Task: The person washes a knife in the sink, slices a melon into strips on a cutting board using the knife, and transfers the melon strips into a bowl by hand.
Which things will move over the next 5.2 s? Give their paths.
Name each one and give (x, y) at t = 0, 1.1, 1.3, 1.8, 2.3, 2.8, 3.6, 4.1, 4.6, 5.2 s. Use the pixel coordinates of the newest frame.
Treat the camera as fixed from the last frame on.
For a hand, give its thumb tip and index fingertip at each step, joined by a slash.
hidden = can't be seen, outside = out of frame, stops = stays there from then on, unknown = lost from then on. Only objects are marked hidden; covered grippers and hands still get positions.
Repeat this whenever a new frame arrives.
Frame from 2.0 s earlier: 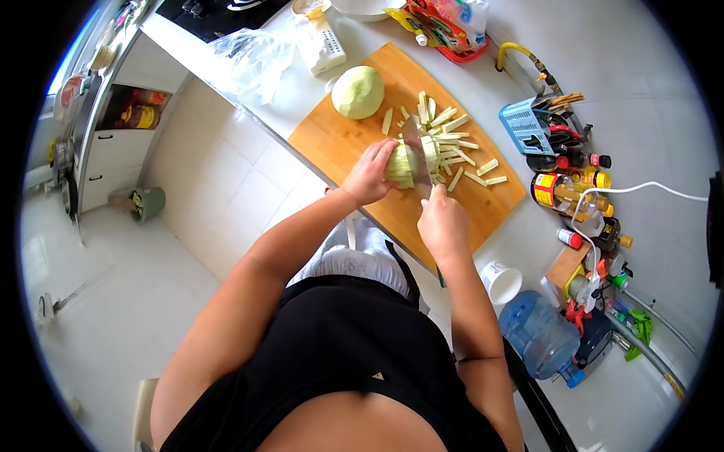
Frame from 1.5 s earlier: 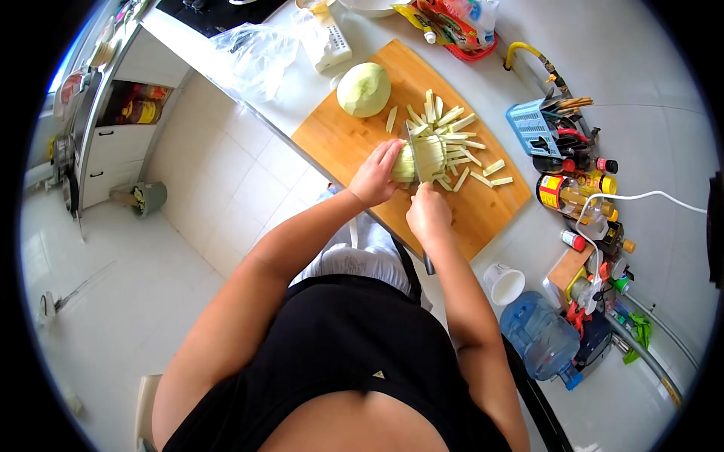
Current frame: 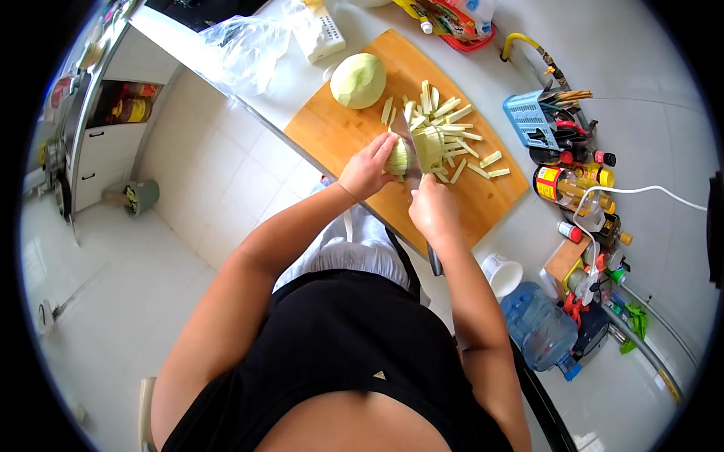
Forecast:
steel cleaver knife: (408, 153) (400, 149) (397, 147) (400, 150) (403, 159) (392, 148) (386, 150) (387, 148) (384, 145) (382, 143)
pale green melon piece: (396, 157) (386, 147) (386, 146) (382, 147) stops
left hand: (395, 179)/(396, 137) (392, 150)/(379, 140) (389, 144)/(370, 133) (391, 150)/(375, 134) (391, 151)/(373, 133) (390, 151)/(373, 132) (383, 144)/(373, 134) (379, 147)/(373, 147) stops
right hand: (417, 192)/(425, 191) (408, 192)/(410, 189) (408, 190)/(412, 187) (408, 187)/(416, 184) (416, 202)/(428, 201) (407, 188)/(416, 185) (389, 183)/(398, 181) (390, 181)/(400, 179) (392, 182)/(401, 179) (395, 184)/(401, 179)

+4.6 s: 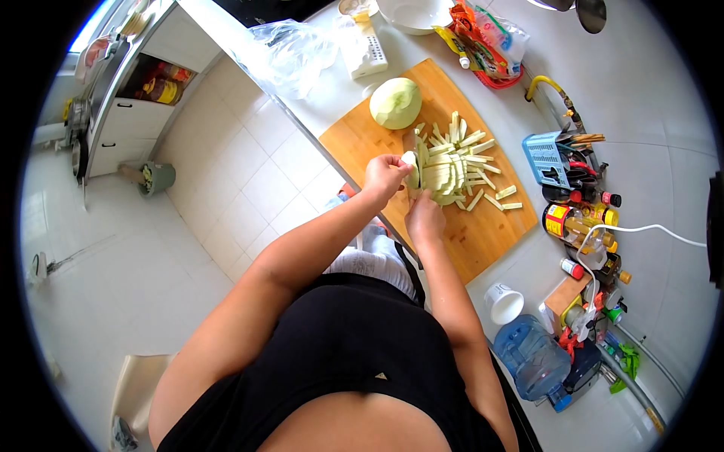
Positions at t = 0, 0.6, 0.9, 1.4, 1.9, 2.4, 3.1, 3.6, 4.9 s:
steel cleaver knife: (412, 166) (410, 164) (413, 164) (429, 167) (431, 188) (422, 168) (411, 158) (417, 160) (422, 166)
right hand: (415, 202)/(423, 200) (418, 204)/(423, 200) (416, 202)/(424, 200) (431, 206)/(442, 205) (437, 228)/(448, 228) (430, 211)/(438, 208) (419, 200)/(424, 194) (418, 195)/(427, 193) (431, 207)/(439, 206)

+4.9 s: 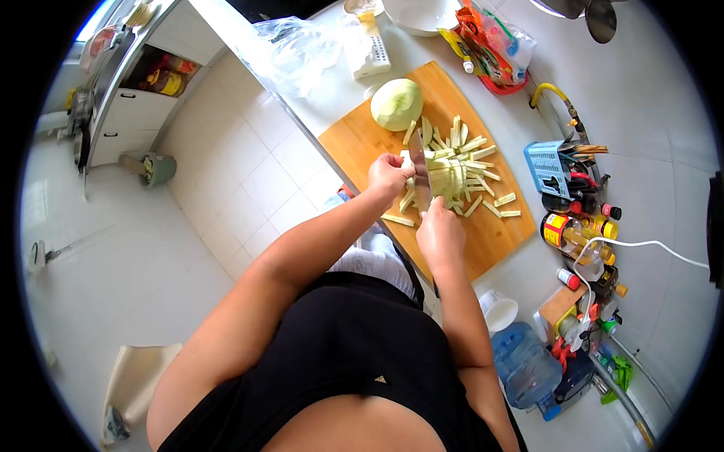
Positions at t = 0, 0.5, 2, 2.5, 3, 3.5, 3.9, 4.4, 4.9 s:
steel cleaver knife: (420, 171) (415, 156) (420, 211) (452, 209) (472, 215) (481, 218) (480, 226) (461, 241) (425, 213)
pale green melon piece: (406, 164) (406, 168) (406, 166) hidden hidden hidden hidden (398, 160) (397, 202)
left hand: (410, 168)/(401, 164) (412, 169)/(404, 166) (407, 168)/(408, 153) (441, 160)/(441, 143) (467, 199)/(481, 182) (471, 192)/(485, 190) (484, 204)/(494, 203) (402, 162)/(403, 158) (378, 206)/(377, 193)
right hand: (427, 213)/(435, 212) (428, 202)/(433, 196) (442, 236)/(445, 234) (472, 241)/(478, 243) (494, 251)/(495, 250) (498, 244)/(499, 242) (495, 241)/(496, 242) (471, 271)/(477, 273) (441, 248)/(446, 251)

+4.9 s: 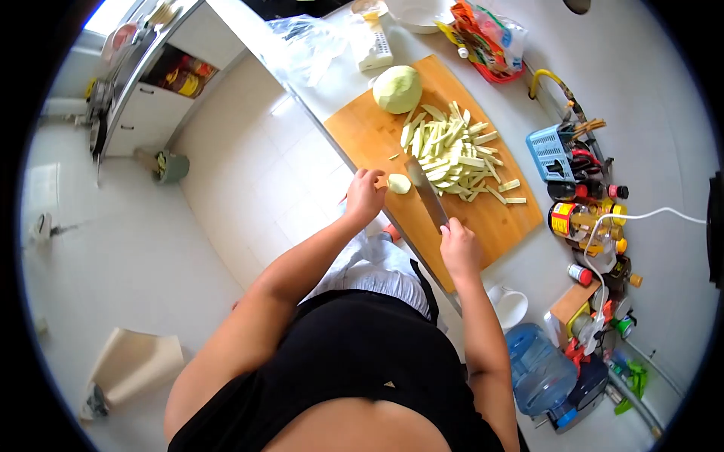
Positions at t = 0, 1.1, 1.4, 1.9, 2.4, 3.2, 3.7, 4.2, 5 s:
steel cleaver knife: (425, 190) (410, 183) (404, 181) (405, 183) (497, 224) (488, 232) (477, 233) stops
clear plastic bag: (304, 47) (304, 47) (304, 47) (304, 47) (304, 47) (304, 47) (292, 50) (288, 20) (288, 20)
white and yellow packet: (372, 42) (372, 42) (372, 42) (372, 42) (372, 42) (372, 42) (372, 42) (373, 44) (326, 23)
left hand: (380, 186)/(378, 174) (393, 197)/(401, 191) (393, 197)/(400, 191) (392, 191)/(399, 187) (416, 168)/(413, 166) (334, 28)/(344, 24) (296, 44)/(299, 23) (358, 15)/(380, 16) (315, 21)/(338, 25)
right hand: (443, 227)/(449, 230) (444, 220)/(443, 213) (434, 212)/(435, 209) (434, 212)/(437, 212) (495, 260)/(498, 263) (467, 246)/(464, 247) (456, 239)/(454, 239) (461, 229)/(451, 235) (456, 237)/(449, 247)

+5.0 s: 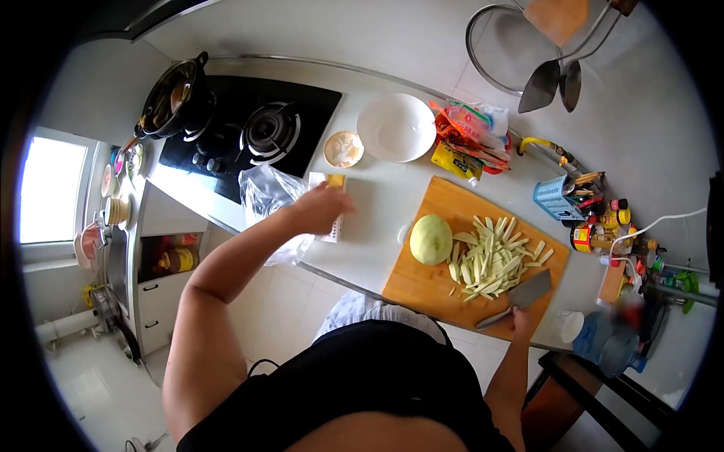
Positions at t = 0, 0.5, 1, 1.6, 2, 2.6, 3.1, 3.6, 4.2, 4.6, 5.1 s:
steel cleaver knife: (529, 290) (532, 290) (532, 290) (532, 290) (532, 290) (531, 291) (529, 306) (508, 286) (516, 291) (525, 293) (405, 215)
bunch of pale green melon strips: (490, 258) (490, 258) (490, 258) (490, 258) (490, 258) (490, 258) (490, 258) (494, 258) (504, 271) (508, 277) (390, 203)
white and yellow packet: (328, 208) (336, 211) (511, 259) (585, 275) stops
large white bowl: (396, 128) (396, 128) (396, 128) (396, 128) (394, 126) (381, 192) (375, 203) stops
left hand: (324, 221)/(348, 213) (352, 199)/(337, 163) (512, 237)/(503, 210) (396, 207)/(400, 208) (384, 151)/(385, 162) (360, 220)/(365, 227) (434, 266)/(428, 244) (506, 298)/(519, 258) (515, 301)/(531, 278) (512, 308)/(534, 284) (403, 227)/(397, 187)
right hand: (514, 305)/(513, 314) (518, 286)/(519, 287) (509, 297)/(542, 281) (581, 276)/(577, 270) (529, 311)/(530, 314) (499, 307)/(509, 309) (510, 329)/(512, 326) (485, 304)/(485, 301) (488, 308)/(492, 301) (485, 314)/(489, 305) (384, 249)/(385, 240)

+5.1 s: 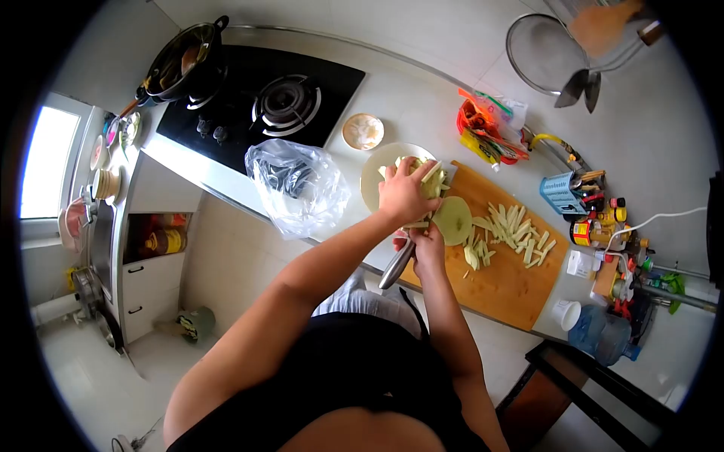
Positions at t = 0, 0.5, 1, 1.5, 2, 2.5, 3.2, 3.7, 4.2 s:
steel cleaver knife: (436, 192) (442, 188) (448, 204) (444, 208) (462, 212) (554, 264) (533, 268) (518, 240) (493, 204)
left hand: (435, 203)/(432, 164) (417, 186)/(420, 159) (387, 243)/(390, 243) (391, 229)/(395, 224) (407, 182)/(411, 180) (513, 241)/(510, 208) (529, 248)/(528, 212) (524, 254)/(528, 229) (504, 224)/(504, 194)
right hand: (412, 225)/(412, 217) (428, 221)/(429, 220) (452, 240)/(450, 238) (451, 246)/(447, 244) (473, 253)/(467, 249) (543, 286)/(546, 280) (527, 289)/(525, 288) (503, 267)/(504, 264) (481, 248)/(479, 244)

